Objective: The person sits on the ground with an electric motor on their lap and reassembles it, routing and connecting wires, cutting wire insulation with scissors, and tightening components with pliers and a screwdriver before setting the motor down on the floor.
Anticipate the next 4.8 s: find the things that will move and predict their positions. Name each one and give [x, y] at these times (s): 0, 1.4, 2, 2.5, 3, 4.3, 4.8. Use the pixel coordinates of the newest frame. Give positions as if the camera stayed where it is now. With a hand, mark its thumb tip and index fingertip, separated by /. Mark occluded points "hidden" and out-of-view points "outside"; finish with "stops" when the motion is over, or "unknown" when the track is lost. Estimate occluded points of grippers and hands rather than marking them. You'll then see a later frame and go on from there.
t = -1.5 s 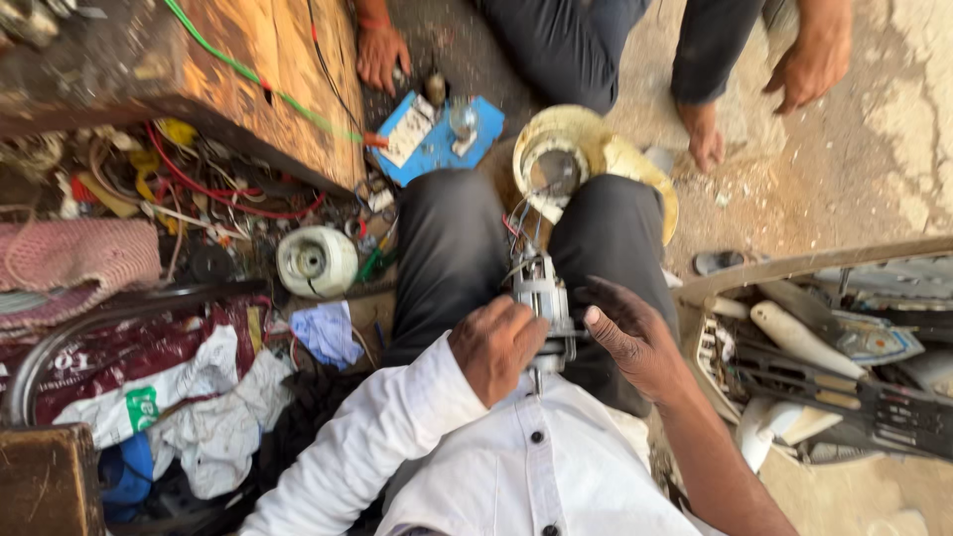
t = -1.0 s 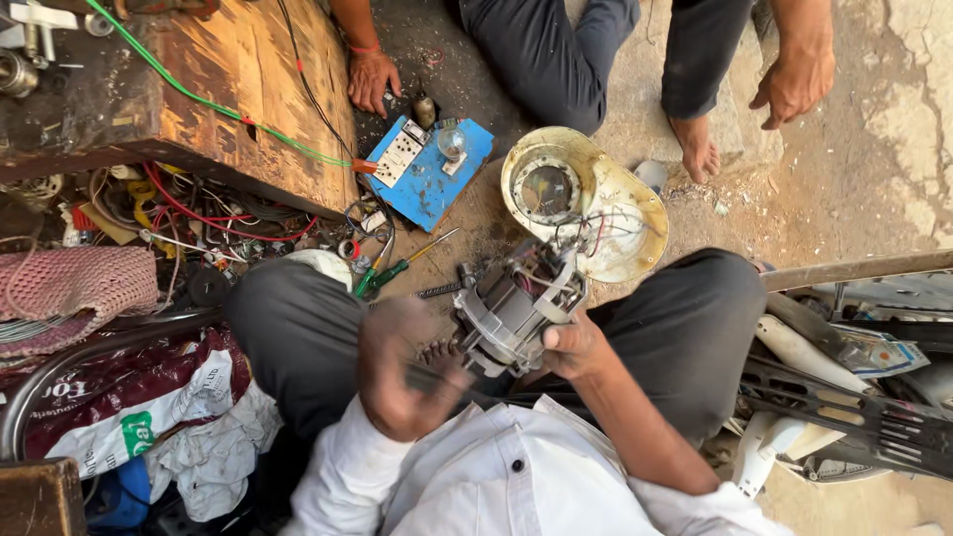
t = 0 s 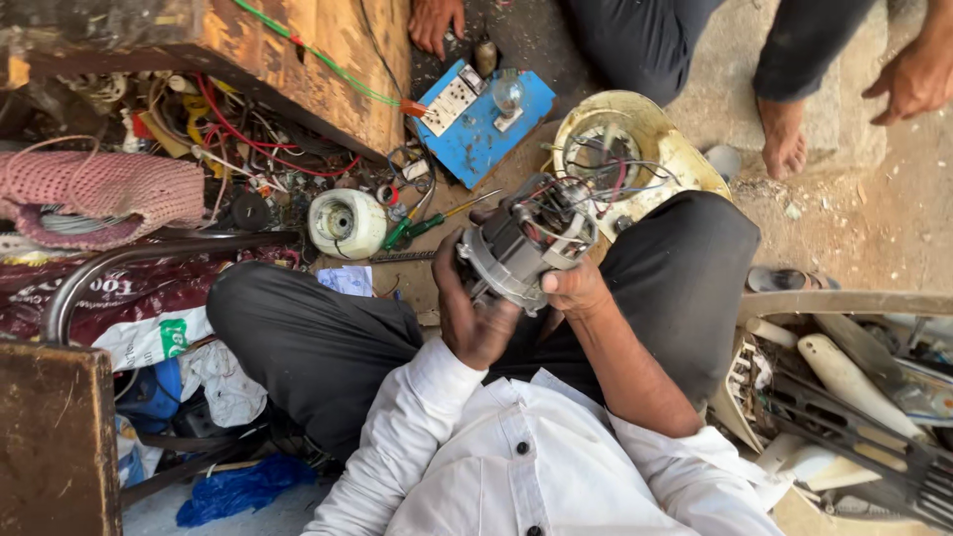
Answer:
electric motor with wires: [521, 250] [528, 273] [525, 278] [534, 278] [527, 281] [539, 274] [533, 273]
left hand: [514, 300]/[456, 234] [492, 289]/[512, 278] [507, 248]/[501, 243] [536, 291]/[535, 272] [517, 272]/[511, 262] [527, 275]/[532, 252] [524, 274]/[529, 252]
right hand: [550, 283]/[524, 213] [544, 300]/[520, 250] [518, 307]/[513, 253] [520, 304]/[518, 246] [505, 302]/[518, 246] [517, 297]/[526, 240] [506, 297]/[519, 235]

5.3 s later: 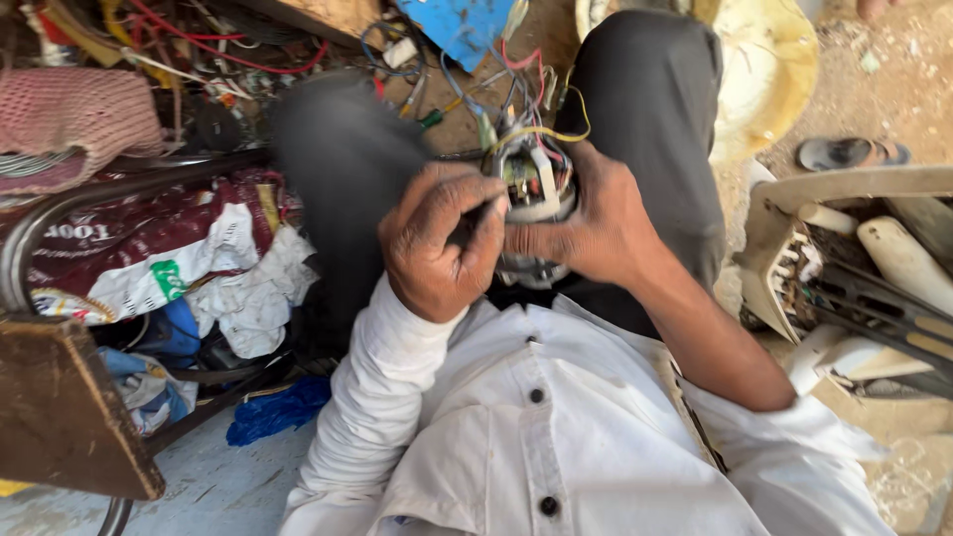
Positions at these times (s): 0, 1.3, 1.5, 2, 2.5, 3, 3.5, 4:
electric motor with wires: [533, 201] [544, 224] [546, 218] [588, 218] [613, 206] [635, 190] [629, 188] [612, 191]
left hand: [496, 200]/[490, 182] [527, 251]/[515, 242] [535, 251]/[526, 236] [562, 214]/[548, 202] [616, 231]/[601, 205] [637, 233]/[611, 205] [637, 230]/[609, 206] [618, 224]/[594, 189]
right hand: [502, 242]/[535, 150] [546, 257]/[561, 240] [551, 251]/[573, 240] [643, 166]/[649, 173] [719, 194]/[729, 181] [652, 226]/[683, 203] [644, 226]/[674, 203] [633, 224]/[671, 194]

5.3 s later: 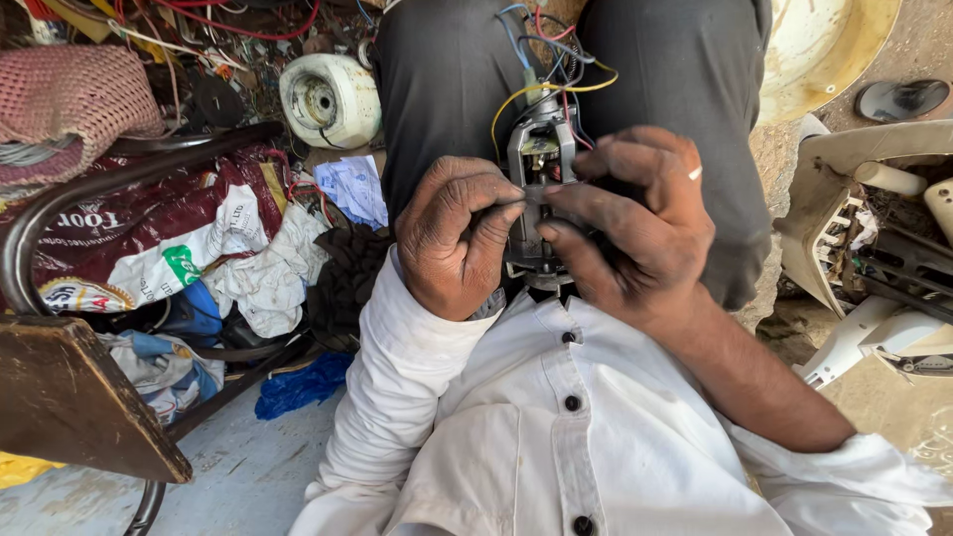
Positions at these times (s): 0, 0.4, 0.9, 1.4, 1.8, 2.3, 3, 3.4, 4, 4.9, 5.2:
electric motor with wires: [542, 194] [545, 201] [551, 213] [549, 215] [547, 216] stops
left hand: [519, 201]/[505, 188] [535, 209]/[522, 188] [503, 186]/[493, 182] [518, 188]/[502, 181] [523, 188]/[508, 180] [516, 187]/[504, 182] [524, 200]/[512, 188] [543, 211]/[532, 198] [543, 213]/[529, 197] [573, 219]/[556, 198] [389, 230]/[396, 131]
right hand: [546, 227]/[563, 196] [549, 204]/[563, 190] [605, 162]/[612, 166] [600, 176]/[613, 172] [589, 178]/[605, 171] [588, 180]/[604, 175] [570, 209]/[587, 184] [552, 216]/[565, 187] [677, 173]/[690, 164] [635, 190]/[653, 178] [734, 182]/[748, 162]

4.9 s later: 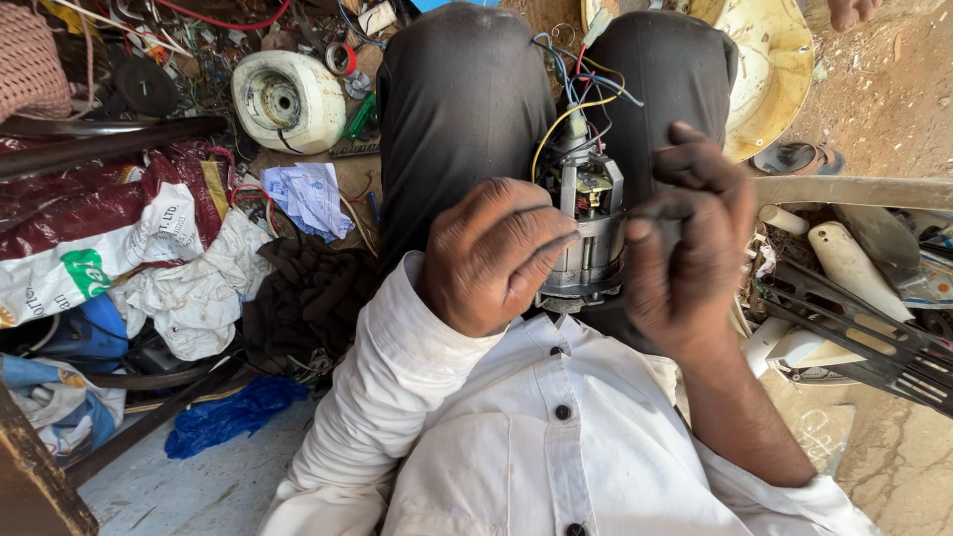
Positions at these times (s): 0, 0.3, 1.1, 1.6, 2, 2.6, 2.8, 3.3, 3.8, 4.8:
thin red wire: hidden hidden [288, 212] [287, 215] [305, 229] [338, 257] [368, 260] [379, 207] [349, 249] [350, 166]
crumpled pale blue paper: [308, 198] [308, 198] [308, 198] [313, 190] [318, 189] [335, 251] [304, 257] stops
left hand: [570, 240]/[562, 219] [406, 241]/[405, 140] [376, 186]/[379, 175] [328, 186]/[319, 186] [375, 180]/[379, 179] [311, 224]/[309, 217] [373, 264]/[360, 256] [381, 219]/[378, 211] [353, 257]/[349, 254] [347, 195]/[349, 188]
right hand: [633, 215]/[646, 206] [713, 214]/[720, 197] [805, 232]/[807, 218] [851, 205]/[841, 205] [841, 230]/[834, 236] [486, 290]/[485, 251] [398, 292]/[358, 242] [392, 185]/[396, 201] [401, 254]/[362, 239] [399, 94]/[420, 111]

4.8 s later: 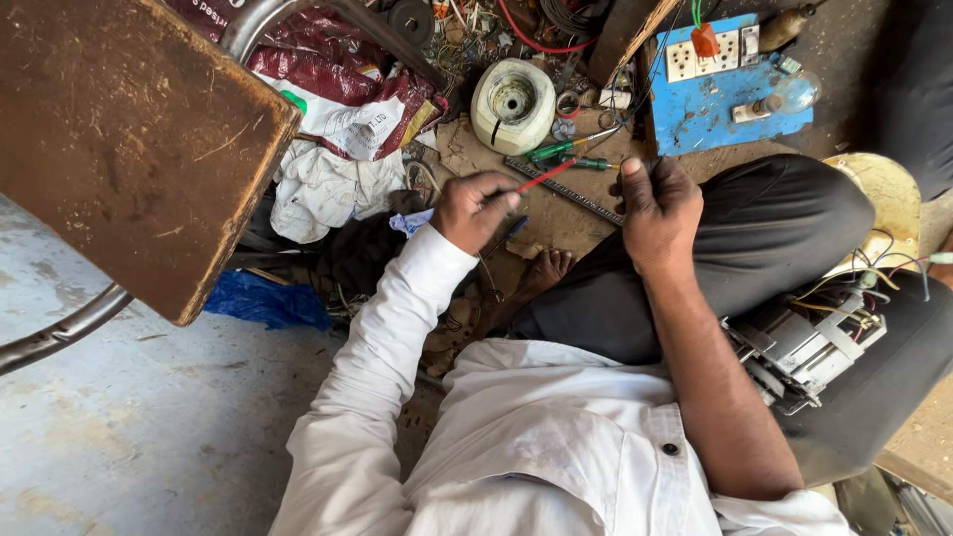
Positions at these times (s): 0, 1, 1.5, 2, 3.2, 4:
thin red wire: [539, 179] hidden hidden hidden [571, 246] [527, 267]
left hand: [518, 197]/[520, 192] [548, 255]/[535, 242] [569, 256]/[561, 246] [520, 192]/[515, 182] [555, 233]/[548, 231] [528, 272]/[529, 263]
right hand: [627, 158]/[625, 178] [668, 199]/[687, 178] [919, 309]/[946, 307] unknown

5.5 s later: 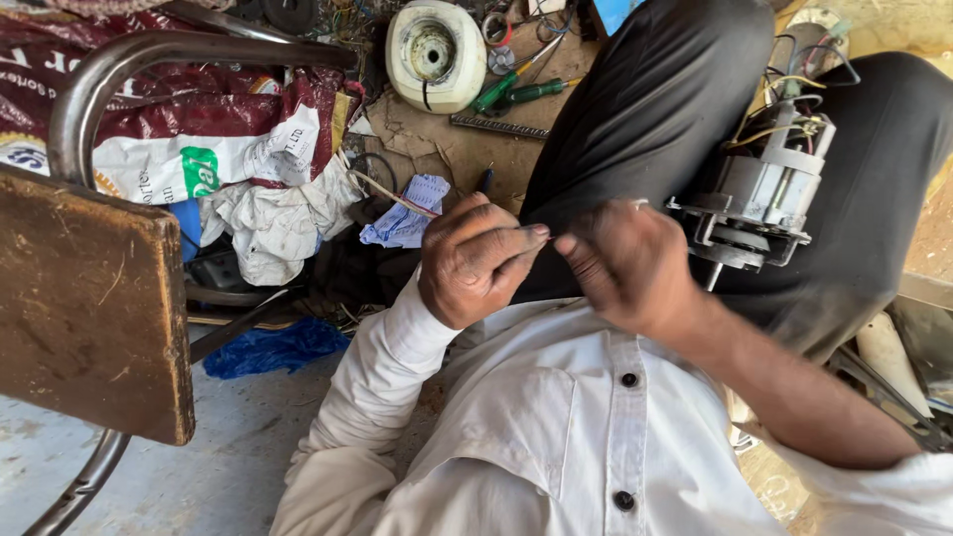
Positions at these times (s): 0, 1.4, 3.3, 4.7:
thin red wire: [546, 237] [526, 138] hidden [430, 135]
left hand: [537, 237]/[538, 229] [502, 160]/[505, 153] unknown
right hand: [557, 251]/[574, 224] [562, 120]/[569, 146] [522, 149]/[536, 132] [544, 136]/[559, 63]

